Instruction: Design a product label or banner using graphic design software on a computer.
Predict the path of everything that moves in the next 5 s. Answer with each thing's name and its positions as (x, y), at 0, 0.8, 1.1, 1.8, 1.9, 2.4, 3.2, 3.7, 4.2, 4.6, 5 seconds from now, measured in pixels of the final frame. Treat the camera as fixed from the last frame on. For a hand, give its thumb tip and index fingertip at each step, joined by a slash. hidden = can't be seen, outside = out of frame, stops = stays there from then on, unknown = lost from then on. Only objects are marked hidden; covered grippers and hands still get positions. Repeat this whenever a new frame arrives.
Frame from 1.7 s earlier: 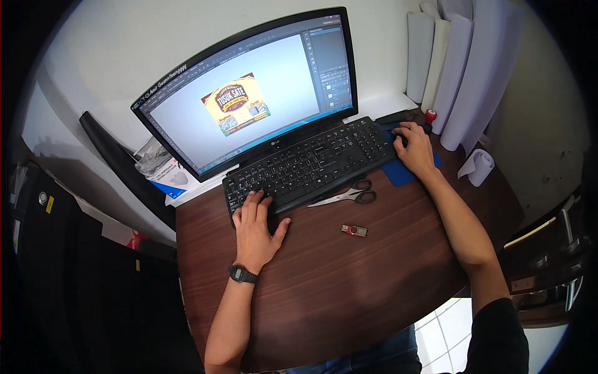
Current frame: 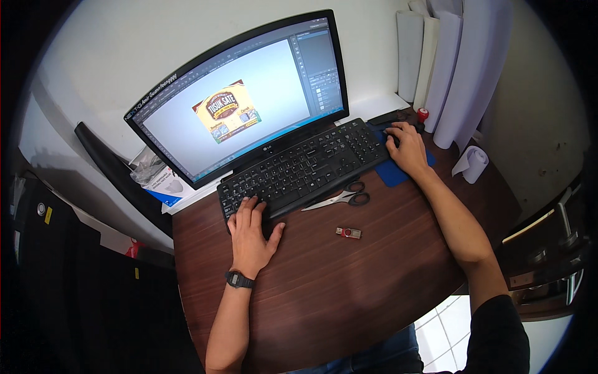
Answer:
right hand: (390, 138)/(389, 130) (391, 139)/(390, 131) (392, 138)/(390, 131) (390, 138)/(390, 130) (390, 138)/(390, 130) (390, 137)/(390, 128) (397, 126)/(399, 120) (389, 131)/(393, 124) (390, 129)/(393, 123) (390, 130)/(393, 124) (391, 135)/(392, 129)

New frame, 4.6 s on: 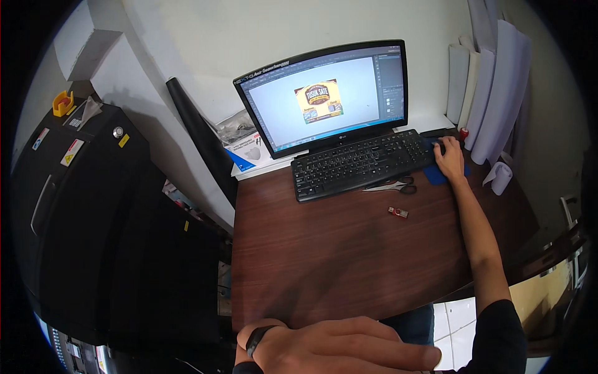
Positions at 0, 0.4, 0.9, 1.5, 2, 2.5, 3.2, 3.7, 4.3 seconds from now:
left hand: outside (414, 372)/(428, 363) outside/(451, 370) outside/(437, 371) outside outside (378, 262)/(375, 284) (356, 160)/(359, 153) (433, 320)/(416, 305)

